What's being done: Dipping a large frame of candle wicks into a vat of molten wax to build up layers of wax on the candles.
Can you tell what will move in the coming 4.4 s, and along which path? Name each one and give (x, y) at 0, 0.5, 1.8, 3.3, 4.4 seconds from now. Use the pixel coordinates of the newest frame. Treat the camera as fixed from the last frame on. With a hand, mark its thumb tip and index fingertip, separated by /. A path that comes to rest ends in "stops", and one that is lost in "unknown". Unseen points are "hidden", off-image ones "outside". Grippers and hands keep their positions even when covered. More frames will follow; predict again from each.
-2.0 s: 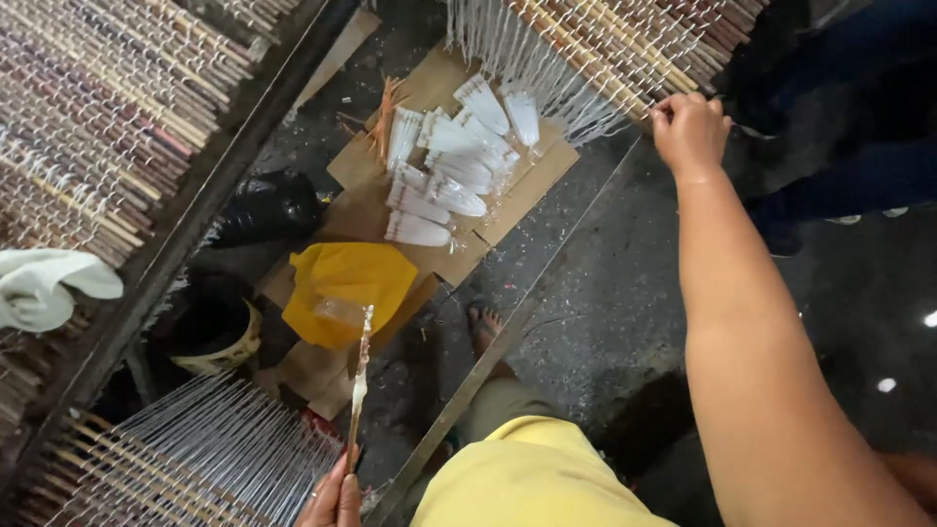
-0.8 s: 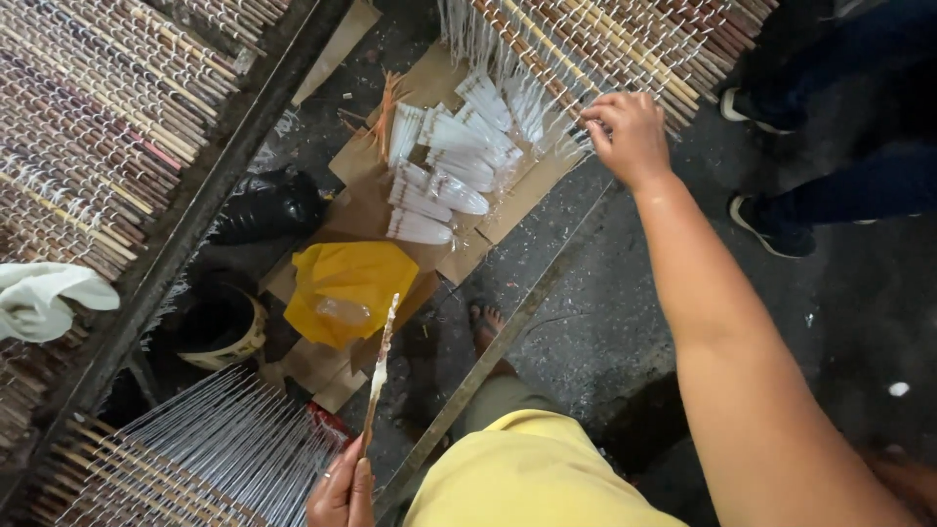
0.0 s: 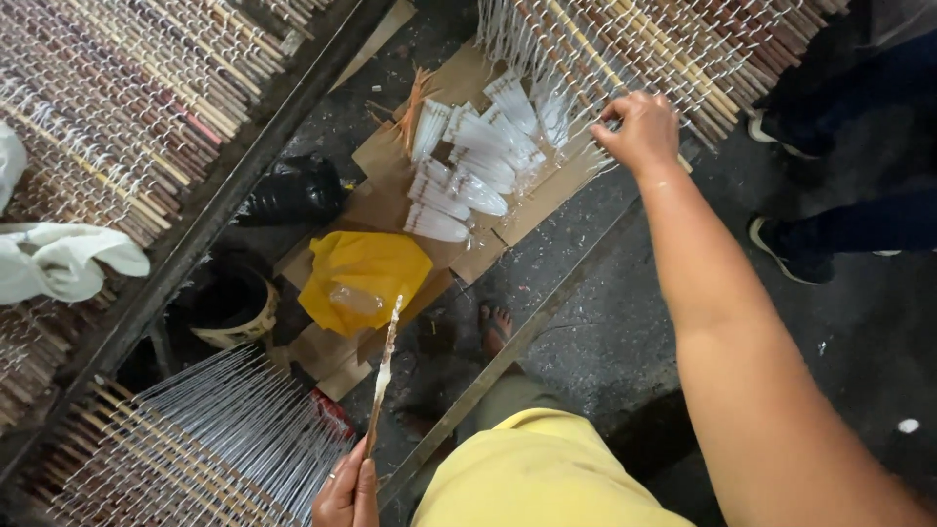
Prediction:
wax-coated wooden stick: (379, 395) (306, 439) outside outside outside
three wooden rods with hanging wicks: (564, 62) (556, 116) outside outside outside
left hand: (369, 463)/(366, 437) (297, 519)/(301, 482) outside outside outside
right hand: (590, 127)/(603, 124) (626, 172)/(639, 163) outside outside outside

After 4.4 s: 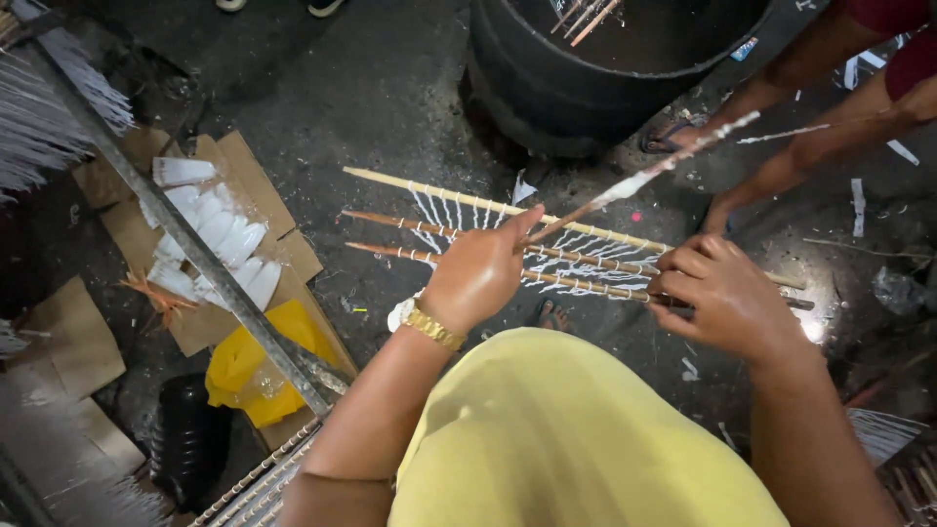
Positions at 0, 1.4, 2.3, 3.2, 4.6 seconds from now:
wax-coated wooden stick: (571, 217) (477, 210) (495, 231) (508, 221) (286, 191)
three wooden rods with hanging wicks: (564, 255) (561, 253) (574, 231) (573, 216) (586, 206)
left hand: (509, 255)/(538, 206) (434, 258)/(449, 216) (436, 270)/(462, 226) (456, 266)/(490, 222) (325, 176)/(344, 165)
right hand: (651, 306)/(656, 294) (671, 313)/(675, 300) (692, 305)/(692, 280) (665, 285)/(675, 274) (685, 276)/(706, 267)

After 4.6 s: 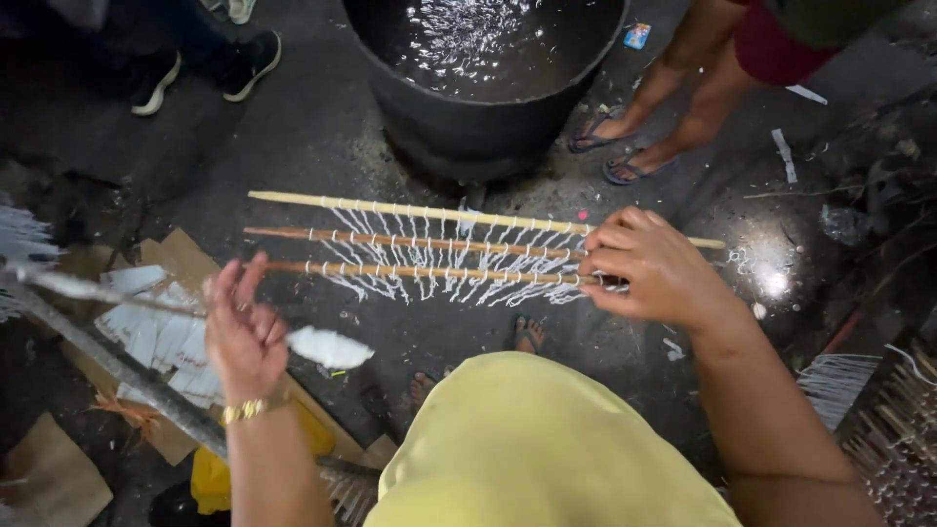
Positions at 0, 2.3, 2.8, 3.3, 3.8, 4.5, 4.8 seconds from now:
wax-coated wooden stick: (176, 309) hidden hidden (259, 189) (328, 340) (384, 320) (378, 316)
three wooden rods with hanging wicks: (476, 247) (611, 193) (627, 146) (601, 51) outside outside (461, 46)
right hand: (582, 291)/(598, 278) (710, 253)/(723, 240) (742, 200)/(747, 194) (730, 105)/(734, 93) outside outside/(558, 0) (525, 89)/(527, 85)

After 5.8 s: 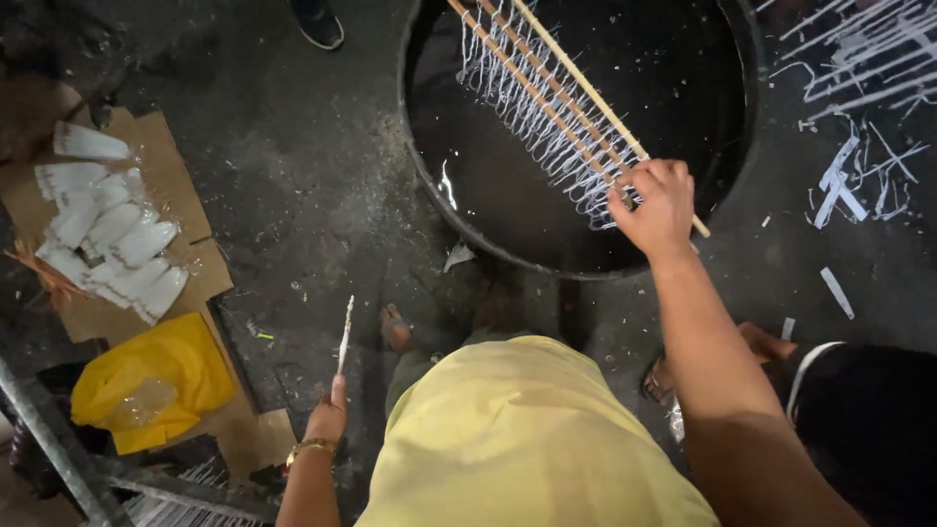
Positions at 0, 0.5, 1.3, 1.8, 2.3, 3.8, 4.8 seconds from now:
wax-coated wooden stick: (341, 363) (359, 379) (361, 384) (352, 370) (385, 284) (535, 255) (592, 280)
three wooden rods with hanging wicks: (564, 105) (564, 110) (571, 110) (568, 109) (567, 111) (740, 53) (758, 83)
left hand: (341, 376)/(347, 409) (348, 428)/(355, 418) (354, 442)/(355, 425) (345, 418)/(346, 404) (367, 341)/(378, 323) (479, 295)/(497, 277) (525, 319)/(547, 285)
right hand: (616, 189)/(622, 183) (612, 190)/(617, 185) (612, 190)/(617, 185) (611, 189)/(615, 184) (608, 188)/(619, 181) (863, 123)/(900, 107) (891, 148)/(908, 129)

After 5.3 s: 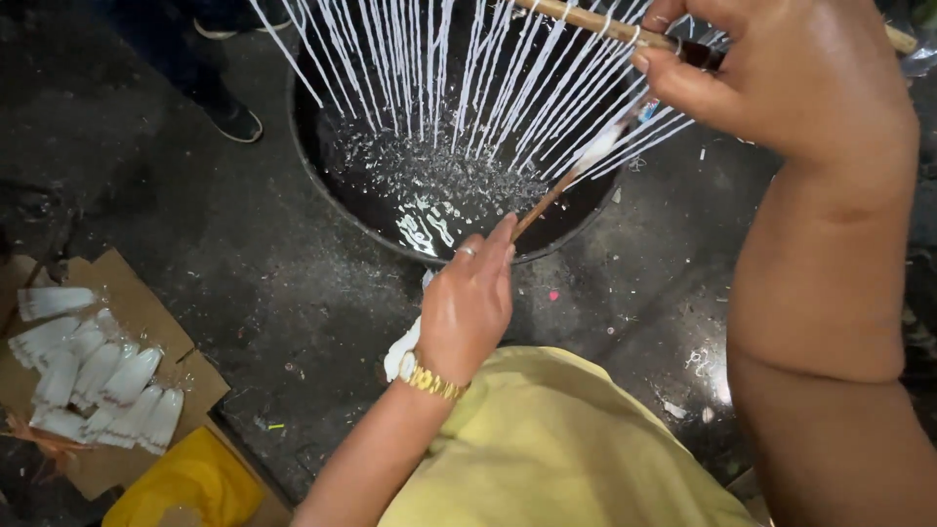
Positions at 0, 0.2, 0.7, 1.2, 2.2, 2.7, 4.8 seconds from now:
wax-coated wooden stick: (545, 202) (529, 216) (528, 210) (488, 255) (487, 222) (516, 224) (510, 205)
three wooden rods with hanging wicks: (542, 37) (538, 30) outside (535, 2) (535, 21) (557, 30) (533, 29)
left hand: (507, 257)/(509, 219) (497, 260)/(496, 228) (488, 258)/(492, 228) (461, 303)/(466, 281) (459, 264)/(460, 245) (461, 284)/(472, 250) (462, 267)/(467, 230)
right hand: (661, 62)/(664, 33) (665, 64)/(665, 28) (650, 40)/(657, 26) (663, 34)/(669, 4) (661, 57)/(660, 21) (672, 52)/(684, 24) (671, 11)/(770, 31)

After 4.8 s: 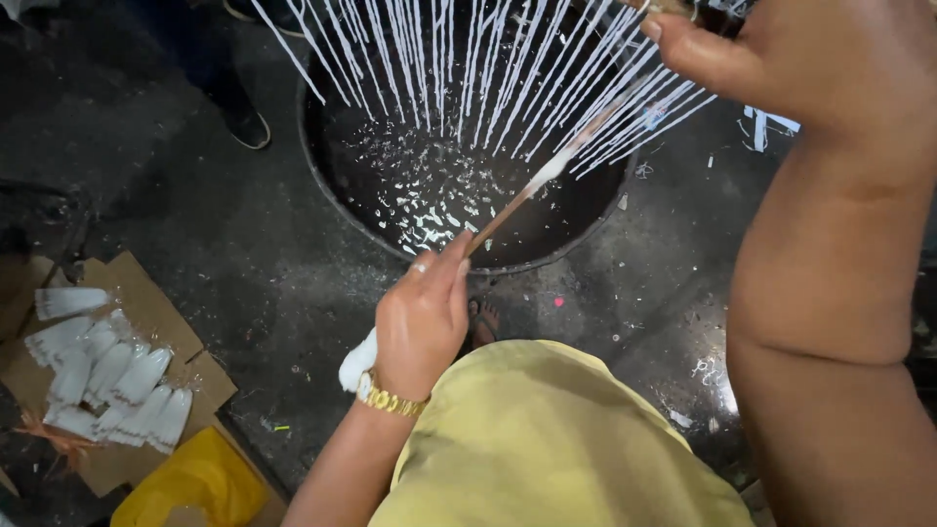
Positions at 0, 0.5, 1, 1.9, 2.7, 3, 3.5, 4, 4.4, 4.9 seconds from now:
wax-coated wooden stick: (509, 208) (509, 230) (456, 229) (487, 209) (413, 166) (427, 120) (437, 195) (432, 175) (455, 173) (449, 217)
three wooden rods with hanging wicks: (534, 37) (548, 26) (564, 13) outside outside outside outside outside outside outside
left hand: (462, 269)/(467, 233) (472, 270)/(474, 264) (420, 294)/(426, 265) (455, 253)/(460, 240) (389, 247)/(386, 212) (405, 190)/(401, 161) (412, 249)/(419, 238) (400, 253)/(395, 219) (429, 224)/(425, 203) (428, 265)/(426, 265)

